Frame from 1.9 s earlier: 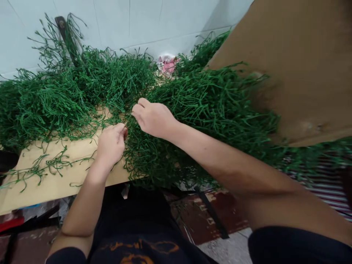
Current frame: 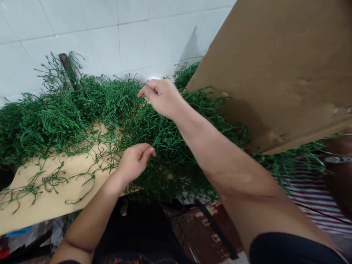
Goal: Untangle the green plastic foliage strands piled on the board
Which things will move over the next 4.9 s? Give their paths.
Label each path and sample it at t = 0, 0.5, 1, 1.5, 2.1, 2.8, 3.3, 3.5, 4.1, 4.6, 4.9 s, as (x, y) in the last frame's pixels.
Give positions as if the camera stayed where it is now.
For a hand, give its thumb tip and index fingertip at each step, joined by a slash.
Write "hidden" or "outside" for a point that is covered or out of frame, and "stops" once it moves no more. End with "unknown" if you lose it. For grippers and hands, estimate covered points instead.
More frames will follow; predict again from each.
small bunch of green plastic sprigs: (41, 183) (41, 183) (41, 183) (66, 178) (71, 176) (52, 179) (60, 179) (58, 178) (61, 182) (65, 169) (72, 152)
branched green plastic strand: (84, 185) (84, 185) (88, 178) (71, 138) (55, 137) (52, 135) hidden hidden hidden hidden hidden
left hand: (153, 151)/(154, 158) (139, 174)/(143, 171) (61, 194)/(59, 185) (65, 181)/(61, 175) (69, 174)/(68, 167) (61, 164)/(67, 157) (5, 254)/(12, 254) (30, 256)/outside (15, 229)/(21, 229) (67, 177)/(67, 171) (69, 170)/(64, 161)
right hand: (143, 86)/(140, 99) (82, 172)/(83, 171) (96, 167)/(97, 166) (82, 147)/(87, 146) (70, 143)/(73, 142) (67, 142)/(74, 143) (77, 169)/(77, 163) (79, 174)/(77, 169) (93, 157)/(97, 153) (80, 165)/(79, 164) (83, 145)/(82, 145)

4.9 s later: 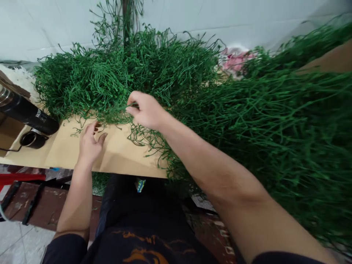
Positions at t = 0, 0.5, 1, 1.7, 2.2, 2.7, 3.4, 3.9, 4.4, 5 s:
small bunch of green plastic sprigs: (114, 116) (148, 109) hidden hidden hidden hidden hidden hidden hidden hidden
green plastic foliage strand: hidden hidden hidden (171, 97) (172, 86) (280, 35) hidden hidden hidden hidden
green plastic foliage strand: hidden hidden hidden hidden hidden hidden (166, 88) (174, 53) (254, 14) hidden
left hand: (106, 133)/(101, 124) (137, 120)/(134, 112) (160, 102)/(162, 101) (168, 112)/(166, 117) (182, 112)/(170, 126) (193, 123)/(178, 141) (175, 114)/(172, 122) (171, 113)/(170, 127) (172, 117)/(164, 133) (162, 108)/(156, 102)
right hand: (128, 111)/(126, 111) (165, 111)/(164, 110) (212, 85)/(232, 67) (183, 102)/(186, 104) (184, 81)/(198, 91) (247, 33)/(245, 53) (176, 96)/(193, 100) (184, 78)/(198, 81) (228, 41)/(228, 56) (191, 79)/(213, 86)

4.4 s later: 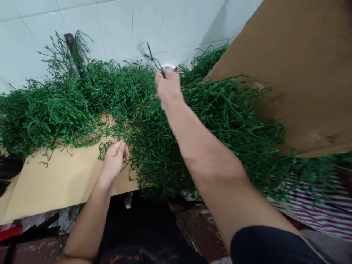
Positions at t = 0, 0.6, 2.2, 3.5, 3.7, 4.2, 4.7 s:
long green plastic stem: hidden hidden hidden (101, 201) (135, 109) (121, 116) (143, 58)
forked green plastic sprig: hidden hidden (104, 134) (73, 142) (96, 138) hidden hidden
left hand: (125, 136)/(124, 150) (116, 130)/(112, 125) (106, 125)/(115, 132) (67, 115)/(80, 127) (87, 113)/(94, 123) (121, 128)/(116, 119) (154, 129)/(150, 133)
right hand: (148, 75)/(151, 85) (129, 105)/(144, 109) unknown

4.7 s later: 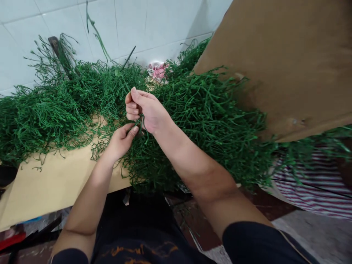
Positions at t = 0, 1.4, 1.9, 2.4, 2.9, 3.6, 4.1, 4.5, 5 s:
long green plastic stem: (113, 62) (136, 40) (150, 27) (12, 247) hidden hidden hidden hidden hidden
tangled clump of green plastic foliage: hidden hidden hidden hidden (109, 124) (94, 125) (95, 130) stops
left hand: (140, 127)/(138, 131) (133, 129)/(132, 140) (142, 139)/(137, 128) (131, 145)/(129, 135) (103, 152)/(107, 145) (92, 117)/(94, 115) (92, 125)/(90, 127) (67, 131)/(62, 124) (84, 128)/(87, 131)
right hand: (131, 77)/(132, 101) (138, 56)/(138, 82) (153, 44)/(154, 74) (42, 205)/(63, 192) (107, 120)/(111, 106) (95, 133)/(86, 119) (102, 129)/(94, 121) (98, 124)/(103, 124) (95, 131)/(92, 122)

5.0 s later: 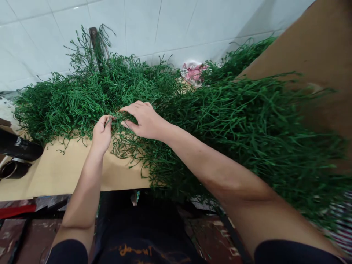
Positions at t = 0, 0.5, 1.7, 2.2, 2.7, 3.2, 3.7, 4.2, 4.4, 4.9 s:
tangled clump of green plastic foliage: (118, 122) (136, 125) (140, 119) (154, 102) (142, 101) (133, 99) (126, 106) (132, 112) (148, 95) hidden
left hand: (112, 118)/(113, 121) (130, 148)/(129, 154) (133, 128)/(132, 139) (122, 143)/(121, 158) (135, 129)/(130, 122) (128, 96)/(132, 106) (121, 96)/(122, 116) (127, 116)/(123, 136) (121, 131)/(116, 151) (119, 118)/(115, 141)
right hand: (123, 123)/(120, 114) (143, 105)/(138, 104) (139, 102)/(138, 101) (163, 82)/(158, 80) (147, 80)/(149, 87) (134, 96)/(135, 91) (133, 107)/(131, 101) (138, 97)/(131, 97) (156, 85)/(152, 85) (142, 105)/(128, 94)

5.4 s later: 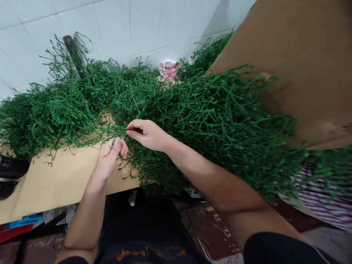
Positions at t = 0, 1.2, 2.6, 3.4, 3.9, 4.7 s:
left hand: (122, 138)/(121, 155) (143, 144)/(140, 158) (139, 129)/(137, 139) (142, 147)/(135, 133) (140, 129)/(140, 142) (162, 161)/(160, 141)
right hand: (125, 132)/(128, 135) (143, 125)/(143, 128) (141, 113)/(147, 121) (148, 92)/(153, 105) (136, 118)/(142, 127) (121, 121)/(118, 126)

